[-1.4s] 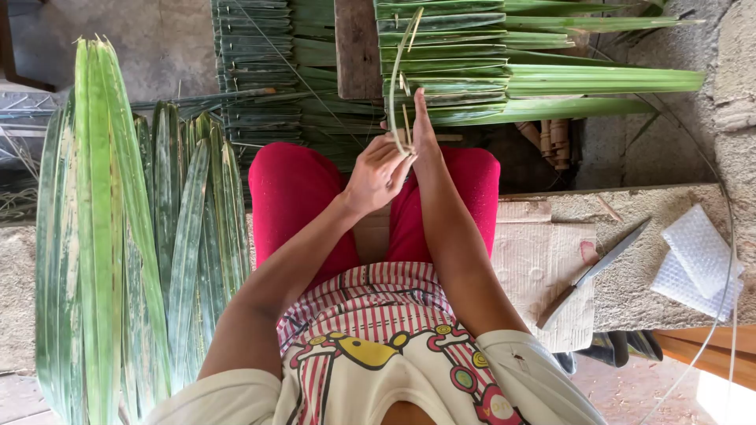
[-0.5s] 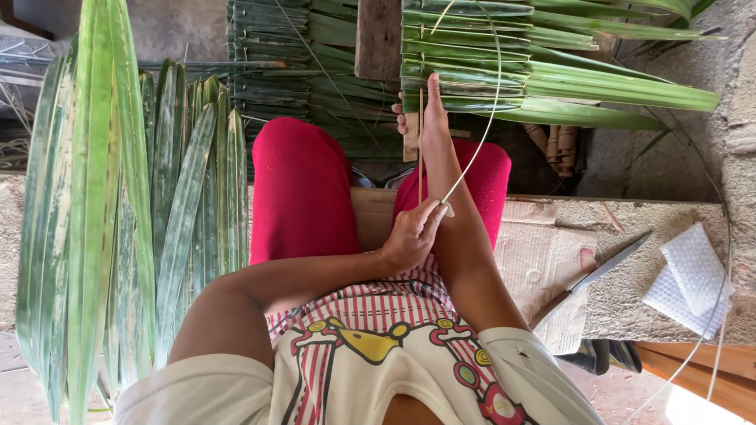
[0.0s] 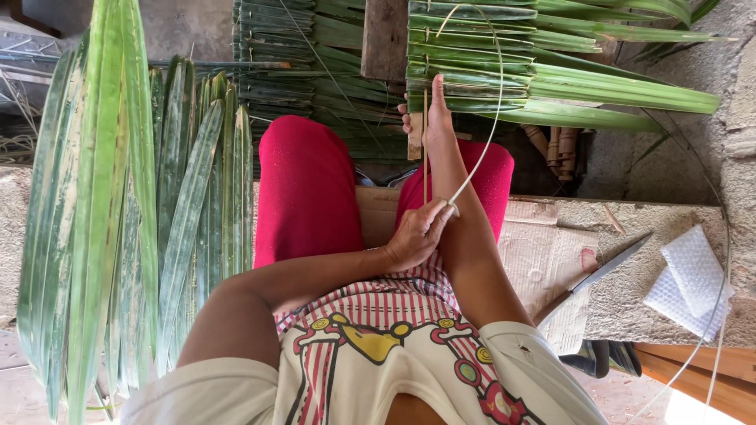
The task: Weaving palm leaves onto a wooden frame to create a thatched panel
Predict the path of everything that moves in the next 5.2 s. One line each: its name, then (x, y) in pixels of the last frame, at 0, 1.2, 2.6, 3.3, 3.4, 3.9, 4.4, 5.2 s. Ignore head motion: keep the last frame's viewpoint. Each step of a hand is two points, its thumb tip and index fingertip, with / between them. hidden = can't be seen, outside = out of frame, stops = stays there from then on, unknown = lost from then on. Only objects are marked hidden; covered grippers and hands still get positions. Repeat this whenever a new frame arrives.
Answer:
thin pale binding strip: (500, 100) (526, 101) stops
woven palm leaf panel on a wooden slat: (496, 59) (505, 40) (484, 41) (493, 53) (496, 53) (494, 65) stops
dark green palm leaf: (187, 215) (187, 215) (189, 175) (173, 136) (217, 113) (313, 109) (337, 117) (443, 121)
left hand: (450, 210)/(456, 213) (361, 117)/(365, 113) (190, 228)/(165, 225) (207, 137)/(231, 116) (258, 122)/(274, 104) (391, 116)/(397, 101) (393, 121)/(405, 105) (414, 112)/(410, 127)
right hand: (441, 73)/(405, 96) (441, 114)/(432, 112) (421, 120)/(421, 117) (426, 132)/(425, 122) (430, 129)/(428, 120) (445, 133)/(442, 132) (439, 114)/(436, 122) (434, 113)/(434, 123)

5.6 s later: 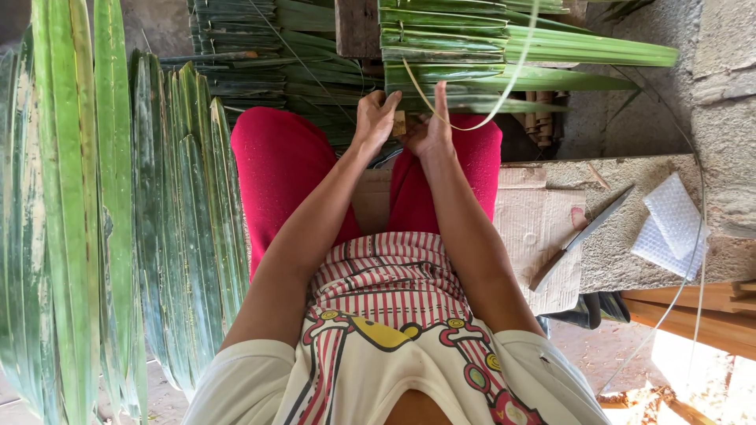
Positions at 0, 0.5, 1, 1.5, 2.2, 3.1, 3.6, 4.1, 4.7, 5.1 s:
thin pale binding strip: (517, 68) (517, 68) (517, 68) (517, 68) (517, 68) (517, 68) (517, 68) (517, 68) (517, 68) (487, 42)
dark green palm leaf: (431, 103) (451, 105) (443, 101) (459, 104) (455, 105) (451, 104) (461, 72) (461, 77) (464, 77) (459, 71)
left hand: (394, 93)/(395, 104) (396, 99)/(392, 94) (401, 88)/(393, 84) (411, 88)/(386, 89) (391, 90)/(391, 87) (390, 85)/(386, 86) (388, 72)/(380, 66) (385, 71)/(384, 73) (390, 75)/(385, 93) outside
right hand: (444, 79)/(414, 101) (460, 86)/(449, 96) (456, 88)/(446, 88) (453, 94)/(445, 100) (448, 97)/(432, 105) (444, 94)/(434, 103) (447, 67)/(439, 82) (437, 68)/(433, 90) (405, 65)/(415, 88) (401, 66)/(408, 78)

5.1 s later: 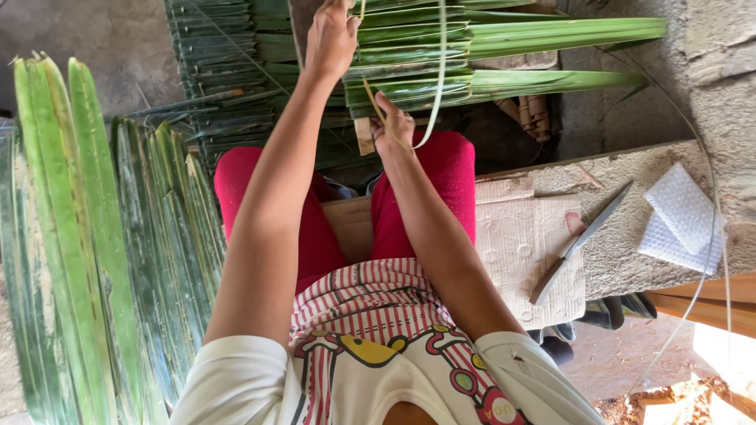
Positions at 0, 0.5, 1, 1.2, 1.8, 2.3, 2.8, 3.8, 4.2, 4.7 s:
thin pale binding strip: (442, 71) (390, 60) (409, 96) (412, 95) (423, 103) stops
woven palm leaf panel on a wooden slat: (435, 53) (434, 52) (432, 55) (432, 53) (432, 51) (425, 48) (424, 45) stops
dark green palm leaf: (431, 91) (435, 90) (438, 94) (440, 95) (438, 103) (436, 107) (435, 88) (442, 77) stops
broad green palm leaf: (65, 236) (65, 236) (65, 236) (65, 236) (65, 236) (65, 236) (65, 236) (65, 236) (65, 236) (91, 307)
left hand: (356, 19)/(352, 2) (345, 8)/(355, 6) (367, 88)/(360, 94) (369, 89)/(360, 96) (357, 109)/(349, 98) (347, 153)/(348, 151) (339, 146)/(341, 143) (95, 273)/(87, 266) (96, 249)/(80, 262) (86, 263)/(69, 268)
right hand: (374, 93)/(384, 103) (375, 95)/(382, 100) (378, 90)/(386, 103) (377, 92)/(385, 105) (385, 102)/(381, 111) (372, 137)/(357, 134) (371, 118)/(357, 117) (368, 136)/(365, 132) stops

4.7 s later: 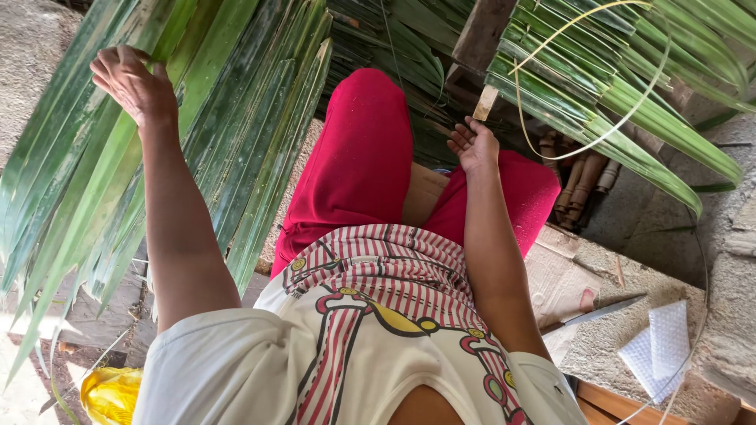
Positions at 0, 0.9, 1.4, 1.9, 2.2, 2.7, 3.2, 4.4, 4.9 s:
woven palm leaf panel on a wooden slat: (579, 68) (579, 68) (579, 68) (579, 68) (579, 68) (579, 68) (579, 68) (573, 91) (569, 98)
broad green palm leaf: (139, 106) (171, 65) (241, 76) (406, 18) (463, 45) (470, 72) (480, 69) (453, 85) (452, 89)
pale green palm leaf: hidden hidden hidden hidden (205, 63) (205, 63) (112, 123) (169, 76) (169, 76)
left hand: (158, 64)/(144, 57) (207, 33)/outside (306, 95)/(352, 60) (444, 56)/(495, 70) (470, 49)/(524, 60) (442, 80)/(472, 30) (146, 59)/(135, 37) (465, 99)/(469, 78) (462, 103)/(457, 79)
right hand: (471, 123)/(466, 118) (467, 120)/(462, 115) (467, 125)/(464, 119) (476, 134)/(483, 121) (537, 125)/(528, 122) (542, 119)/(534, 123) (543, 122)/(536, 123) (514, 107)/(505, 117) (508, 107)/(498, 112)

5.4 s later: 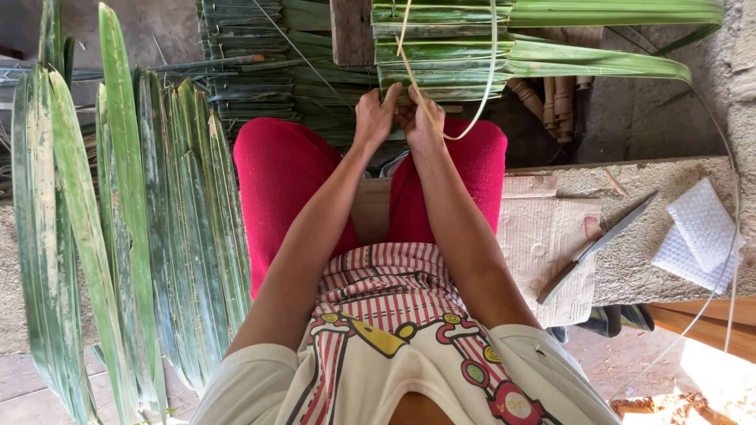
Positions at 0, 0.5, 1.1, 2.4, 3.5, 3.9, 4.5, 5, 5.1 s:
woven palm leaf panel on a wooden slat: (467, 41) (464, 36) (476, 20) (476, 20) (476, 20) (476, 20) (476, 20) (484, 30) (485, 31)
broad green palm leaf: (437, 83) (477, 87) (491, 100) (487, 94) (488, 86) (489, 75) stops
left hand: (396, 84)/(388, 101) (400, 78)/(399, 83) (396, 83)/(397, 73) (404, 90)/(397, 64) (402, 108)/(402, 32) (402, 99)/(404, 36) (400, 93)/(405, 38) (407, 65)/(390, 41) (406, 60)/(382, 65)
right hand: (409, 83)/(411, 95) (425, 78)/(415, 105) (485, 83)/(486, 101) (484, 92)/(483, 101) (484, 77)/(482, 79) (492, 67)/(485, 86) (491, 69)/(485, 97) (497, 65)/(486, 91) (496, 64)/(483, 86)

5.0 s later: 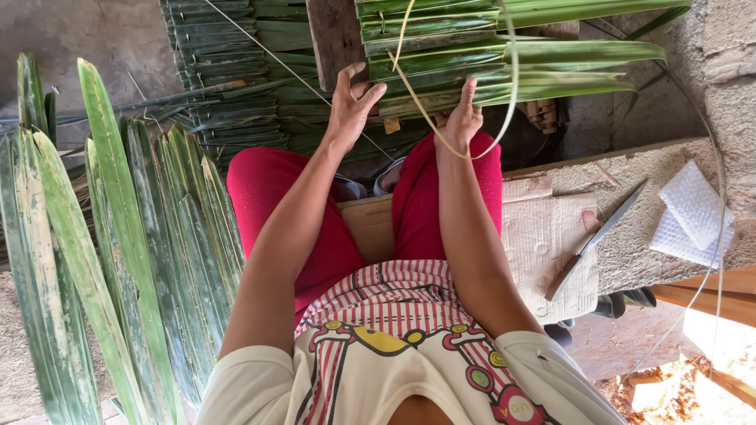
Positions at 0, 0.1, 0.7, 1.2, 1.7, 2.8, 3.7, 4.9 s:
thin pale binding strip: (515, 65) (515, 65) (515, 65) (528, 48) (525, 57) (495, 67) (497, 63) (609, 105)
left hand: (386, 89)/(366, 65) (384, 84)/(361, 90) (386, 83)/(365, 106) (393, 51)/(384, 49) (362, 83)/(362, 89) (383, 108)/(385, 111) (380, 100)/(387, 110) (405, 3)/(408, 15)
right hand: (474, 79)/(465, 102) (473, 78)/(462, 98) (411, 71)/(405, 81) (408, 67)/(411, 74) (416, 64)/(416, 68) (423, 67)/(423, 76) (414, 68)/(420, 91) (411, 75)/(424, 102)

